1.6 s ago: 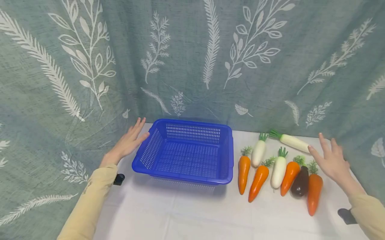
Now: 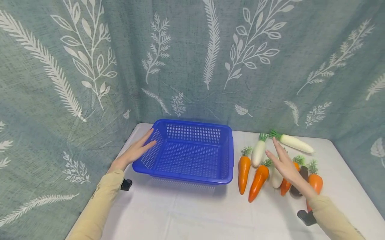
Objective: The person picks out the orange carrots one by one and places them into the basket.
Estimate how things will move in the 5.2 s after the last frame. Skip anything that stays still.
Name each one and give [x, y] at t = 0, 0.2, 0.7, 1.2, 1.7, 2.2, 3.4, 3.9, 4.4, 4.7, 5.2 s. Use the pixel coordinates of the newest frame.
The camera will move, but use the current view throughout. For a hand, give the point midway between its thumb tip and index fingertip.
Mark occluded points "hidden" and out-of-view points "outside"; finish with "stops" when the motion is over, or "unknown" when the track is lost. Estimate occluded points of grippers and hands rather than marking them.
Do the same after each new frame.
orange toy carrot with green leaves: [244, 172] [244, 172] [244, 172] [244, 172] [244, 172] [242, 173] [242, 172] [248, 167] [250, 160] [251, 157] [245, 153]
right hand: [260, 142] [257, 142] [250, 144] [244, 150] [236, 152] [232, 157] [234, 156] [240, 152] [244, 145] [245, 142] [241, 139]

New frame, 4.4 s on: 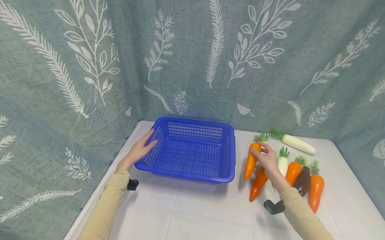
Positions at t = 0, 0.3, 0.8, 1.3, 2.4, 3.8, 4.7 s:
orange toy carrot with green leaves: [251, 159] [252, 156] [247, 153] [235, 149] [208, 150] [183, 153] [183, 156]
right hand: [245, 145] [247, 141] [243, 138] [231, 135] [205, 138] [182, 142] [181, 147]

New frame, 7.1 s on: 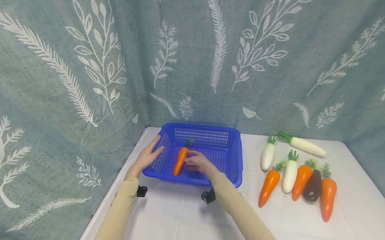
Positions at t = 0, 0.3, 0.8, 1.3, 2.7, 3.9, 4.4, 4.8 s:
right hand: [179, 156] [180, 151] [186, 148] [198, 143] [242, 140] [261, 161] [259, 167] [255, 170]

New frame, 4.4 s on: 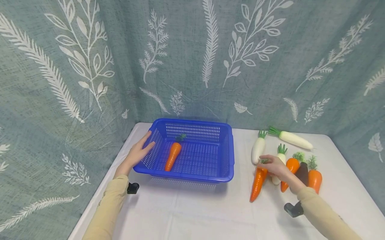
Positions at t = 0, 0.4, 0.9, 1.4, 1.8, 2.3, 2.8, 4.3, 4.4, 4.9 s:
darker orange toy carrot with green leaves: [259, 182] [253, 179] [253, 180] [253, 181] [254, 180] [258, 173] [262, 161] [243, 146] [240, 146] [230, 145]
right hand: [249, 161] [246, 165] [244, 166] [244, 165] [246, 164] [251, 156] [257, 145] [240, 133] [239, 132] [228, 132]

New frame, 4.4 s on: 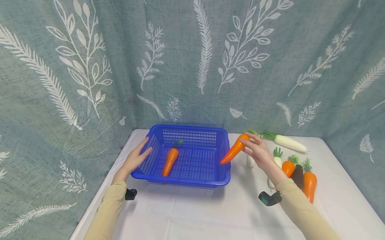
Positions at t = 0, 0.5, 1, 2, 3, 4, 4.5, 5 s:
darker orange toy carrot with green leaves: [235, 149] [225, 148] [214, 148] [196, 153] [187, 157] [180, 161] [177, 162] [175, 163]
right hand: [234, 136] [224, 136] [213, 137] [197, 142] [185, 146] [174, 151] [174, 154] [173, 156]

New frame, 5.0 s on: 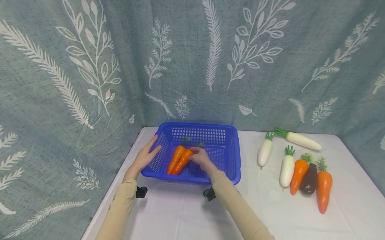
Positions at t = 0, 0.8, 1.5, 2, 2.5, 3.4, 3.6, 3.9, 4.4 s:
right hand: [181, 153] [179, 150] [183, 146] [187, 146] [196, 144] [215, 142] [221, 142] [227, 142] [235, 144]

